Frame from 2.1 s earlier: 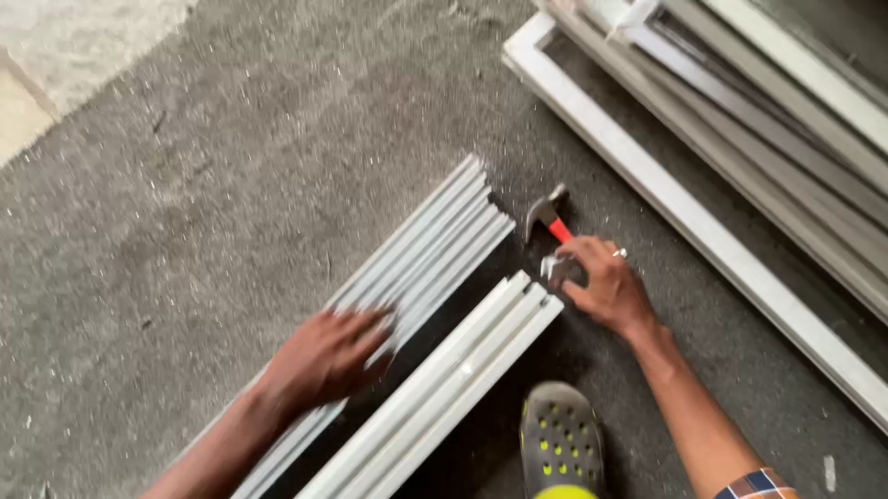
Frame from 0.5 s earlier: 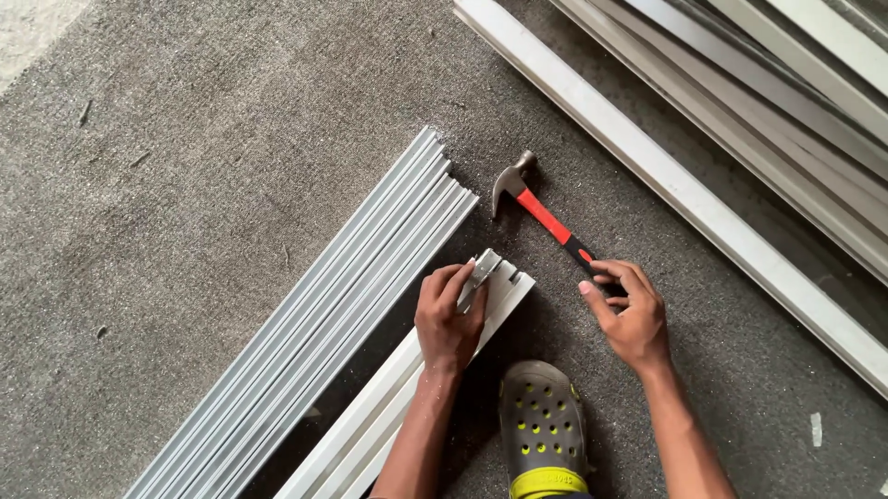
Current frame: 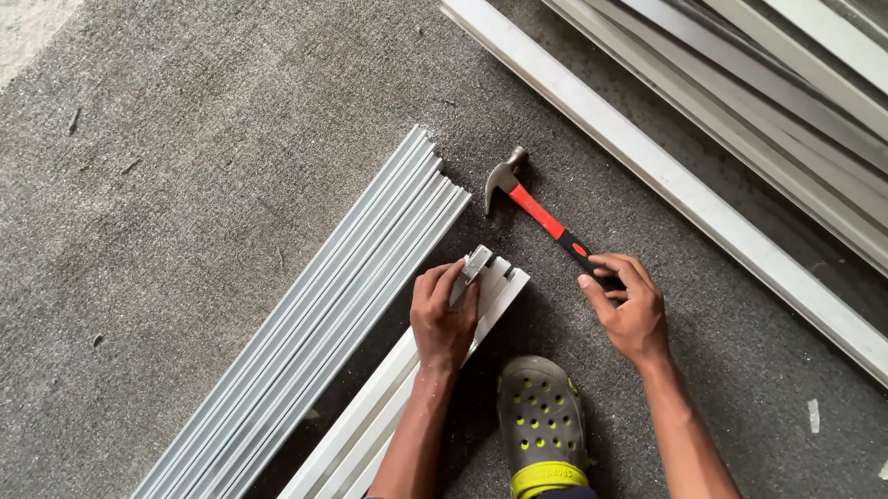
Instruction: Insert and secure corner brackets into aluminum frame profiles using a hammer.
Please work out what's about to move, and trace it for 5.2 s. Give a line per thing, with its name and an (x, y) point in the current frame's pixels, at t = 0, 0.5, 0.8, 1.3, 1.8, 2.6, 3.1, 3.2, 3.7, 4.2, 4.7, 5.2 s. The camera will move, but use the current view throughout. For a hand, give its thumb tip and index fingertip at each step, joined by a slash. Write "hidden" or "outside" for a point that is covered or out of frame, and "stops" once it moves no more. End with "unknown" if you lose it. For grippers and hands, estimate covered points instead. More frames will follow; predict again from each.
claw hammer with red and black handle: (548, 223) (545, 226) (542, 228) (539, 226) (559, 322) (508, 310) (496, 316) (498, 311) (492, 315) (516, 348) (584, 353) (606, 341)
small metal corner bracket: (472, 270) (473, 269) (474, 270) (476, 267) (478, 265) (479, 262) (474, 267) (474, 268) (475, 266) (480, 264) (462, 251) (493, 271)
left hand: (476, 282)/(464, 262) (477, 282)/(466, 264) (476, 282)/(465, 265) (478, 279)/(467, 264) (481, 278)/(469, 262) (480, 279)/(470, 260) (480, 278)/(472, 259) (481, 280)/(471, 261) (478, 281)/(469, 260) (481, 278)/(470, 259) (467, 259)/(457, 244) (498, 287)/(487, 268)
right hand: (583, 278)/(592, 258) (580, 272)/(591, 254) (574, 268)/(585, 251) (563, 261)/(581, 233) (603, 341)/(597, 315) (563, 326)/(562, 278) (559, 339)/(541, 298) (564, 333)/(543, 292) (559, 336)/(545, 291) (566, 347)/(561, 300) (608, 363)/(616, 317) (616, 358)/(627, 312)

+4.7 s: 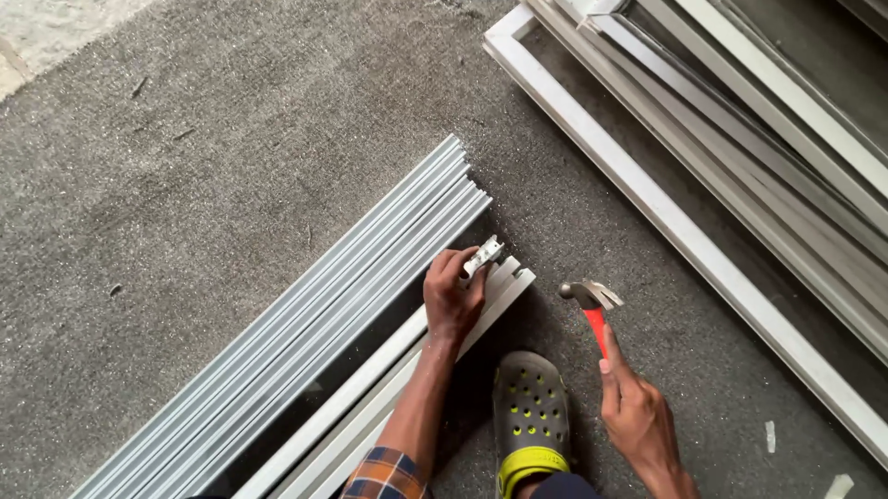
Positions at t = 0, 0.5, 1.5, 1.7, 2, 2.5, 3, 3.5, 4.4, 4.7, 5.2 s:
claw hammer with red and black handle: (598, 330) (606, 332) (607, 337) (605, 338) (604, 335) (598, 332) (596, 323) (546, 297) (550, 311) (590, 322) (624, 336)
small metal corner bracket: (481, 256) (509, 275) (505, 274) (504, 273) (506, 273) (503, 273) (504, 272) (498, 277) (511, 268) (516, 268) (521, 262)
long white aluminum profile: (387, 390) (387, 390) (387, 390) (387, 390) (387, 390) (387, 390) (387, 390) (387, 390) (387, 390) (387, 390) (399, 372)
left hand: (485, 264)/(478, 249) (512, 291)/(504, 271) (509, 283)/(498, 270) (508, 283)/(497, 270) (508, 282)/(498, 269) (506, 281)/(496, 270) (506, 280)/(496, 267) (504, 286)/(498, 268) (507, 284)/(502, 265) (516, 279)/(510, 264) (526, 275)/(513, 261)
right hand: (604, 372)/(612, 332) (611, 371)/(621, 331) (611, 372)/(620, 337) (610, 374)/(619, 338) (609, 371)/(618, 335) (604, 368)/(611, 332) (602, 361)/(609, 323) (563, 341)/(561, 298) (564, 345)/(565, 299) (597, 361)/(602, 319) (626, 372)/(638, 332)

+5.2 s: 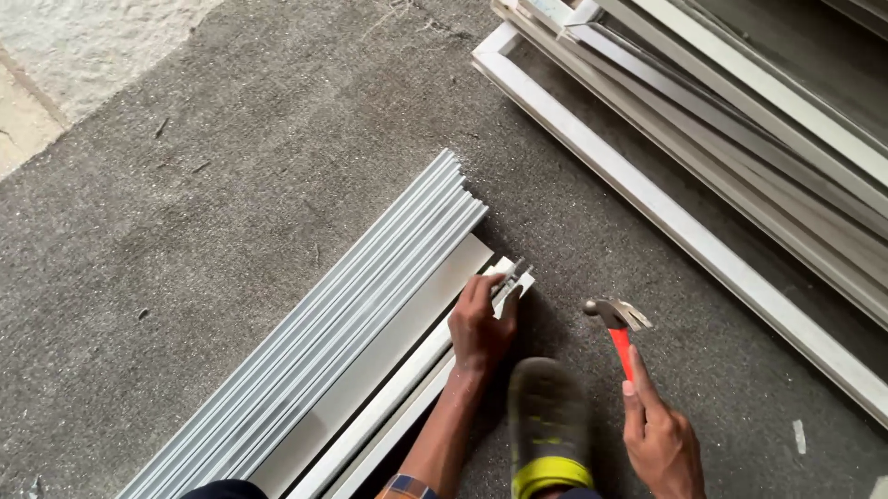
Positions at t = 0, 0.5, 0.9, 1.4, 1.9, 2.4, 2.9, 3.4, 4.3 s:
claw hammer with red and black handle: (623, 351) (619, 335) (621, 338) (612, 339) (590, 337) (576, 334) (570, 326) (580, 326) (640, 344)
small metal corner bracket: (511, 279) (517, 298) (513, 303) (514, 302) (514, 301) (513, 300) (514, 301) (518, 294) (523, 295)
left hand: (517, 291)/(503, 278) (518, 313)/(508, 297) (518, 314)/(507, 300) (518, 313)/(508, 300) (519, 311)/(508, 298) (516, 311)/(508, 297) (518, 311)/(509, 296) stops
right hand: (627, 389)/(638, 347) (625, 375)/(636, 335) (626, 372)/(636, 334) (617, 377)/(627, 338) (596, 374)/(605, 331) (586, 376)/(592, 328) (585, 374)/(584, 324) (588, 375)/(593, 321) (645, 380)/(637, 340)

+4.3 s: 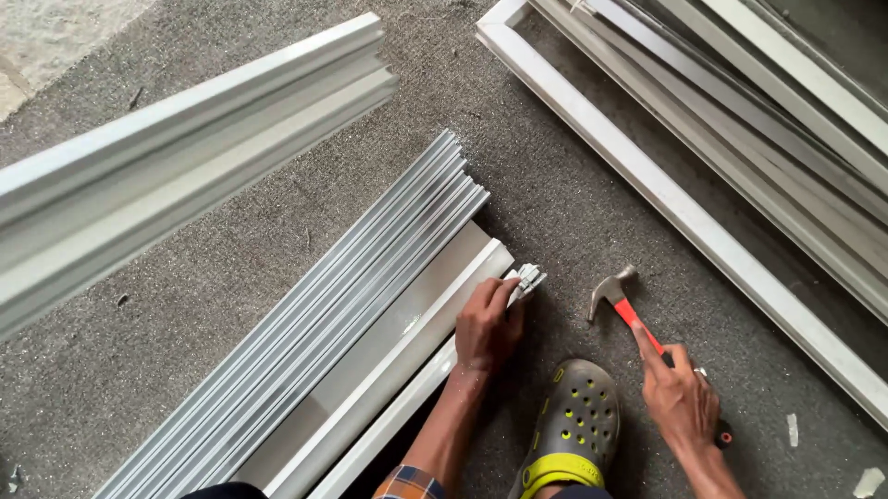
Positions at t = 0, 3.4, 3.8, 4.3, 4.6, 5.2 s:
claw hammer with red and black handle: (641, 330) hidden (568, 286) stops
small metal corner bracket: (524, 281) hidden (551, 246) stops
long white aluminum profile: (364, 358) outside (260, 449) (259, 440) (261, 422) (317, 409)
left hand: (526, 296)/(518, 282) (403, 370)/(363, 307) (423, 374)/(355, 317) (445, 361)/(357, 321) (424, 362)/(363, 319) (407, 383)/(369, 318)

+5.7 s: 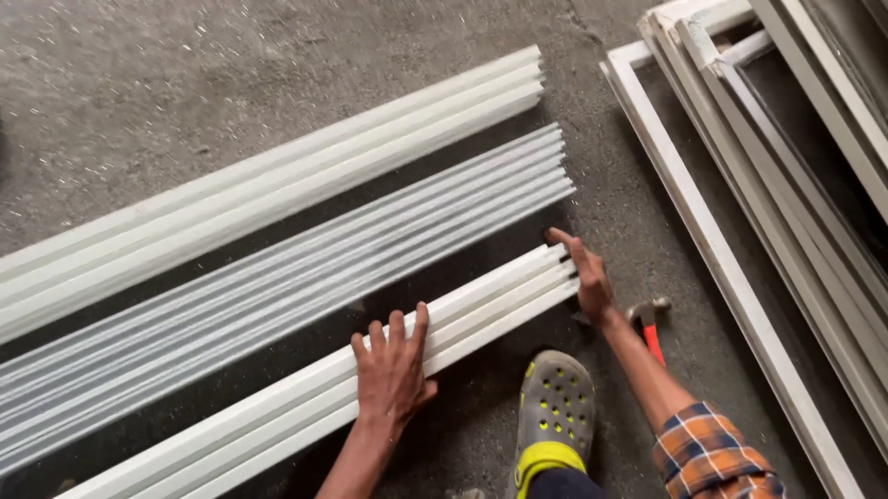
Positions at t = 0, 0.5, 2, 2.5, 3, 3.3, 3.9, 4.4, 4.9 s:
claw hammer with red and black handle: (653, 347) (653, 347) hidden outside outside outside outside outside outside
small metal corner bracket: (583, 313) (583, 313) outside outside outside outside outside outside outside
long white aluminum profile: (312, 377) (335, 375) outside stops
long white aluminum profile: (329, 395) (349, 393) outside stops
long white aluminum profile: (340, 414) (350, 419) outside stops
left hand: (424, 394)/(421, 312) (466, 383)/(418, 304) outside outside outside outside outside outside outside
right hand: (580, 242)/(554, 232) (571, 327)/(591, 284) unknown

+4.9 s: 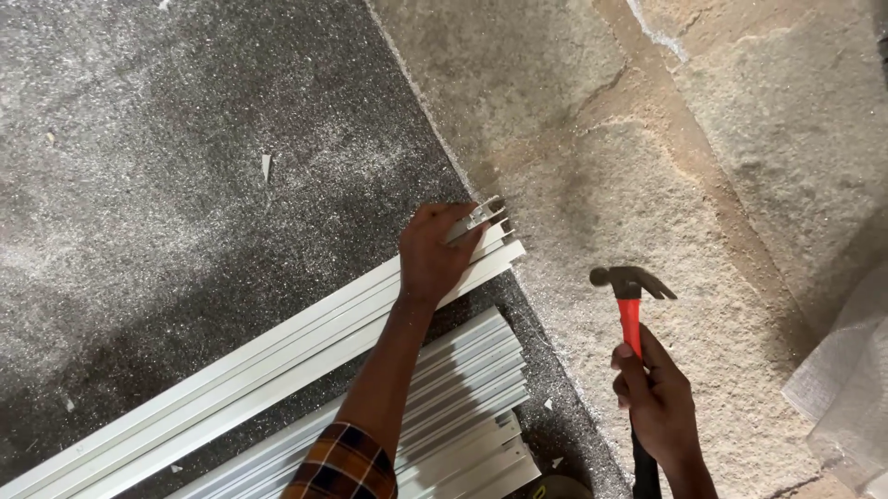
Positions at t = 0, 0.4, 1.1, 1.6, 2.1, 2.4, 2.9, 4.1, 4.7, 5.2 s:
claw hammer with red and black handle: (631, 335) (543, 256) (511, 254) (518, 279) (593, 309) (613, 312) (611, 309) (558, 287) (548, 285) (575, 289)
small metal corner bracket: (473, 220) (475, 226) (474, 233) (478, 235) (453, 201) (483, 254) (477, 245) (474, 248) (480, 247) (467, 250)
left hand: (483, 228)/(472, 204) (488, 235)/(479, 210) (484, 239)/(478, 217) (484, 249)/(482, 224) (466, 221)/(453, 200) (493, 268)/(484, 245) (482, 255)/(469, 232) (481, 257)/(472, 233) (481, 261)/(474, 239) (476, 258)/(467, 236)
right hand: (624, 351)/(620, 322) (555, 291)/(562, 233) (524, 296)/(525, 236) (532, 318)/(538, 260) (587, 332)/(612, 283) (605, 336)/(635, 289) (604, 332)/(632, 288) (563, 327)/(566, 281) (533, 321)/(528, 273) (576, 330)/(584, 293)

